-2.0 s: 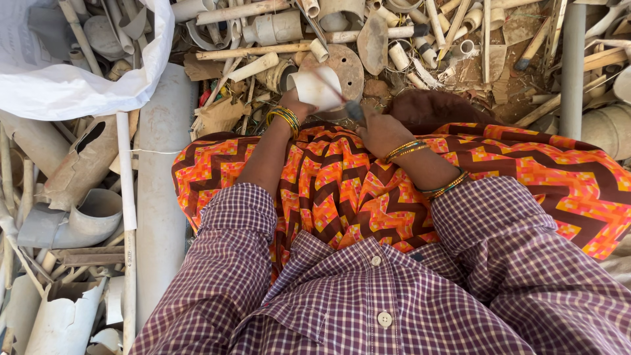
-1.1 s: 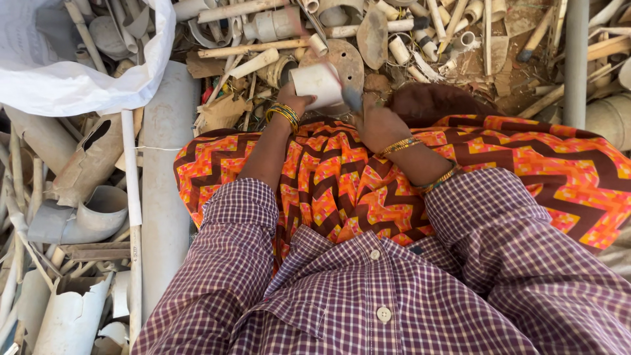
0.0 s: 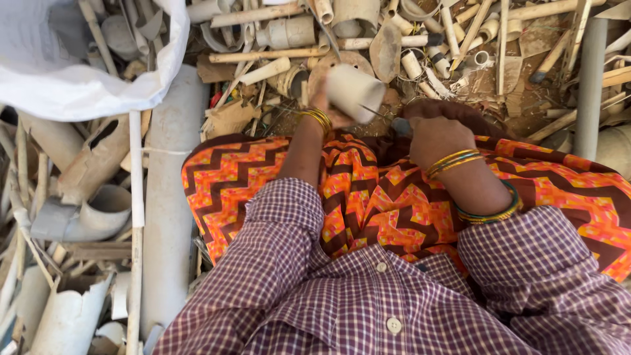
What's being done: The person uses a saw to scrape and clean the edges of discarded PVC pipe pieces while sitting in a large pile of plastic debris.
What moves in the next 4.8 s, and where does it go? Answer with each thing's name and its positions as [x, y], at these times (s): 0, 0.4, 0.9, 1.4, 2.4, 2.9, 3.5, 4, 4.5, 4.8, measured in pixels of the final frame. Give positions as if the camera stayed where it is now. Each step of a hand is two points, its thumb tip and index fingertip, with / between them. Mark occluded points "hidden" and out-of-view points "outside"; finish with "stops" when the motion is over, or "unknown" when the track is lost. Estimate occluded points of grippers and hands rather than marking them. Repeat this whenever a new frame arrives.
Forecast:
red-bladed saw with blue-taped handle: [388, 120] [369, 107] [351, 128] [333, 125] [351, 94] [330, 118] [352, 121] [377, 89] [535, 32] [580, 34]
wide white PVC pipe coupling: [354, 93] [347, 69] [294, 84] [281, 83] [292, 74] [286, 76] [271, 74] [72, 15] [112, 44] [112, 44]
left hand: [322, 73]/[340, 94] [324, 57]/[342, 62] [267, 75]/[283, 65] [258, 76]/[278, 66] [265, 74]/[281, 64] [255, 74]/[281, 69] [256, 69]/[272, 63] [80, 31]/[115, 28] [350, 72]/[350, 73] [376, 79]/[372, 69]
right hand: [420, 136]/[416, 129] [386, 136]/[385, 112] [373, 148]/[370, 121] [363, 154]/[359, 125] [381, 125]/[377, 95] [363, 152]/[355, 120] [370, 144]/[369, 122] [386, 119]/[393, 94] [466, 79]/[473, 80] [511, 77]/[508, 77]

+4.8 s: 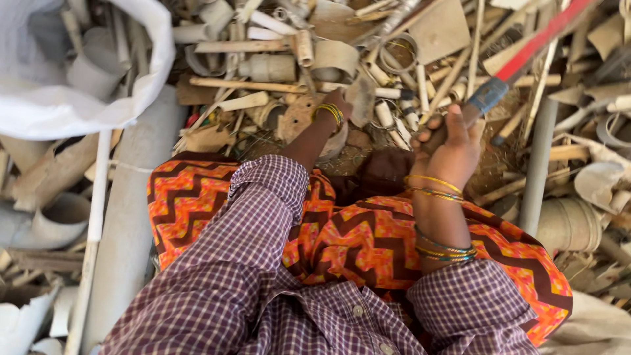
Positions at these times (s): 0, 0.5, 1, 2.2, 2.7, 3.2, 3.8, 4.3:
red-bladed saw with blue-taped handle: [506, 74] [486, 56] [312, 108] [323, 105] [357, 73] [320, 109] [377, 86] [383, 84]
flat tan oval plastic shard: [361, 101] [371, 99] [248, 81] [275, 88] [271, 85] [274, 94] [310, 127] [328, 122]
left hand: [348, 106]/[345, 97] [360, 97]/[361, 86] [261, 96]/[260, 98] [298, 99]/[298, 98] [288, 100]/[284, 94] [291, 100]/[293, 100] [319, 131]/[323, 125] [326, 129]/[333, 126]
right hand: [454, 109]/[452, 108] [444, 100]/[442, 100] [336, 147]/[342, 130] [337, 148]/[348, 122] [344, 126]/[361, 108] [335, 139]/[345, 133] [350, 129]/[358, 125] [351, 133]/[359, 125]

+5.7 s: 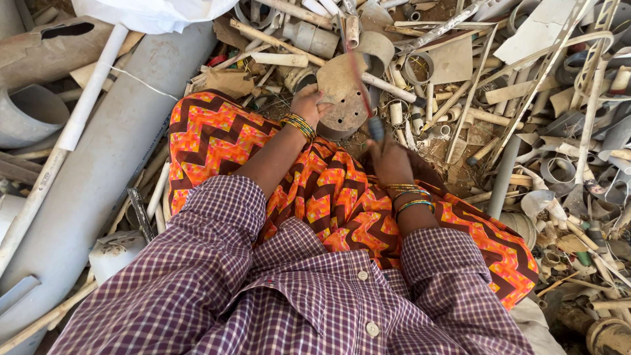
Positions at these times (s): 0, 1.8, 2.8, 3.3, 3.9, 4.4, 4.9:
red-bladed saw with blue-taped handle: [370, 108] [398, 94] [392, 86] [384, 88] [367, 98] [347, 111] [394, 86]
flat tan oval plastic shard: [341, 75] hidden outside stops
thin blue-grey plastic strip: [344, 52] [344, 52] [348, 50] [340, 39] [323, 52] [337, 67] [345, 64]
left hand: [320, 92]/[327, 87] outside [346, 89]/[347, 71] [309, 62]/[306, 53] [287, 70]/[307, 79] [308, 84]/[320, 88] [315, 90]/[315, 76]
right hand: [367, 142]/[382, 143] [389, 130]/[392, 146] [381, 126]/[381, 140] [375, 129]/[376, 143] [366, 140]/[374, 135] [362, 144]/[372, 140] [384, 126]/[392, 131]

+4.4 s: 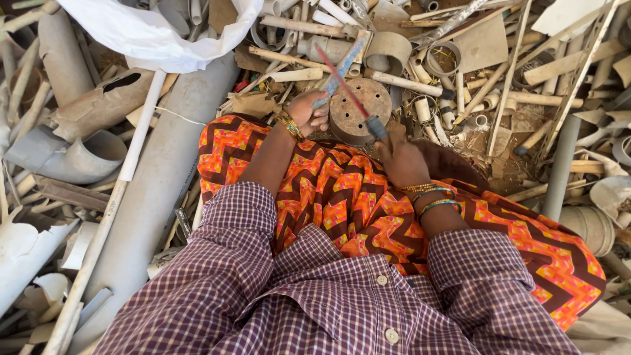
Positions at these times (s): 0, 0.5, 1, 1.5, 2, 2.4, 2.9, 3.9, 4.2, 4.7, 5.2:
red-bladed saw with blue-taped handle: [363, 110] [408, 78] [380, 104] [439, 70] [428, 67] [413, 67] [409, 83] [371, 101] [374, 95] [374, 100] [366, 101]
thin blue-grey plastic strip: [341, 69] [351, 66] [338, 85] [210, 7] [192, 18] stops
short narrow cream PVC pipe piece: [296, 75] [296, 75] [296, 75] [296, 75] [296, 75] [294, 63] [352, 93] [326, 72] [334, 67] [328, 76] [336, 72]
left hand: [324, 91]/[336, 93] [332, 96]/[332, 82] [330, 93]/[331, 78] [224, 4]/outside [334, 91]/[328, 68] [323, 86]/[318, 68] [328, 88]/[324, 79] [310, 77]/[306, 79] [311, 73]/[305, 80] [318, 75]/[314, 80] [322, 77]/[318, 78]
right hand: [381, 141]/[392, 135] [401, 120]/[411, 124] [395, 133]/[403, 130] [423, 111]/[424, 124] [414, 111]/[416, 123] [406, 113]/[408, 125] [405, 124]/[410, 135] [381, 137]/[394, 133] [382, 138]/[395, 127] [376, 144]/[391, 138] [377, 142]/[389, 136]

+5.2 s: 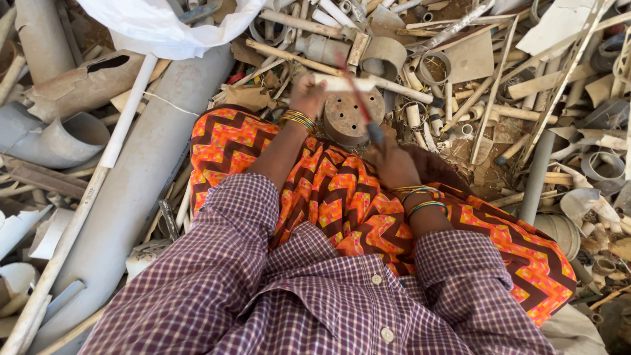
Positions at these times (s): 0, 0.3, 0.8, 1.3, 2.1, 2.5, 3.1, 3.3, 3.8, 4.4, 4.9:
red-bladed saw with blue-taped handle: [366, 113] [353, 108] [354, 115] [359, 118] [359, 122] [369, 105] [374, 98] [371, 103] [368, 104] [374, 104] [375, 104]
short narrow cream PVC pipe piece: [342, 84] hidden hidden hidden hidden [332, 85] [334, 83] [340, 76] [333, 73] [328, 79] [335, 81]
left hand: [323, 86]/[319, 86] [328, 91]/[325, 83] [330, 102]/[324, 98] [335, 102]/[330, 109] [330, 98]/[328, 110] [323, 76]/[329, 81] [322, 76]/[330, 80] [320, 77]/[325, 80] [314, 75]/[321, 77] [312, 75]/[319, 75] [325, 75]/[328, 86]
right hand: [375, 154]/[386, 149] [367, 146]/[373, 136] [367, 144]/[380, 141] [372, 155]/[378, 146] [372, 157]/[384, 150] [376, 144]/[388, 142] [376, 139]/[393, 138] [377, 139]/[392, 135] [378, 139]/[392, 139] stops

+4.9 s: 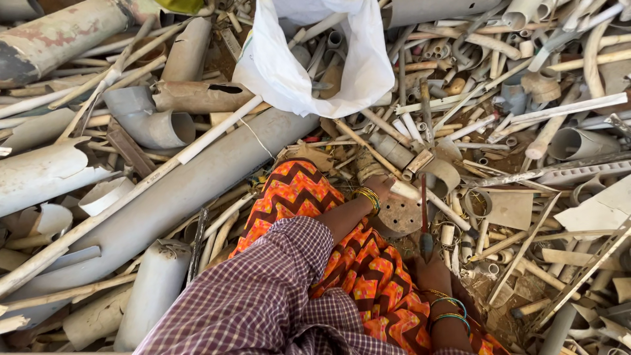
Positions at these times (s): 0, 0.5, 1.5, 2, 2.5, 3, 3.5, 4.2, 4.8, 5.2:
red-bladed saw with blue-taped handle: [425, 223] [418, 227] [415, 247] [416, 248] [406, 244] [402, 232] [411, 242] [405, 235] [412, 238] [415, 235]
short narrow cream PVC pipe piece: [404, 190] [400, 195] [379, 205] [380, 191] [381, 188] [373, 178] [375, 183] [377, 179] [382, 182] [390, 185]
left hand: [393, 181]/[390, 189] [395, 187]/[396, 191] [374, 201]/[366, 200] [370, 183]/[372, 189] [358, 191]/[366, 187] [368, 192]/[370, 188] [356, 188]/[361, 182] [359, 188]/[364, 181] [367, 191]/[368, 183] [374, 195]/[377, 188]
right hand: [414, 257]/[425, 260] [411, 259]/[423, 262] [417, 268]/[420, 274] [417, 273]/[416, 276] [411, 272]/[415, 269] [402, 260]/[401, 262] [415, 272]/[415, 268] [410, 270]/[414, 264] [409, 266]/[416, 259] [413, 262]/[416, 260]

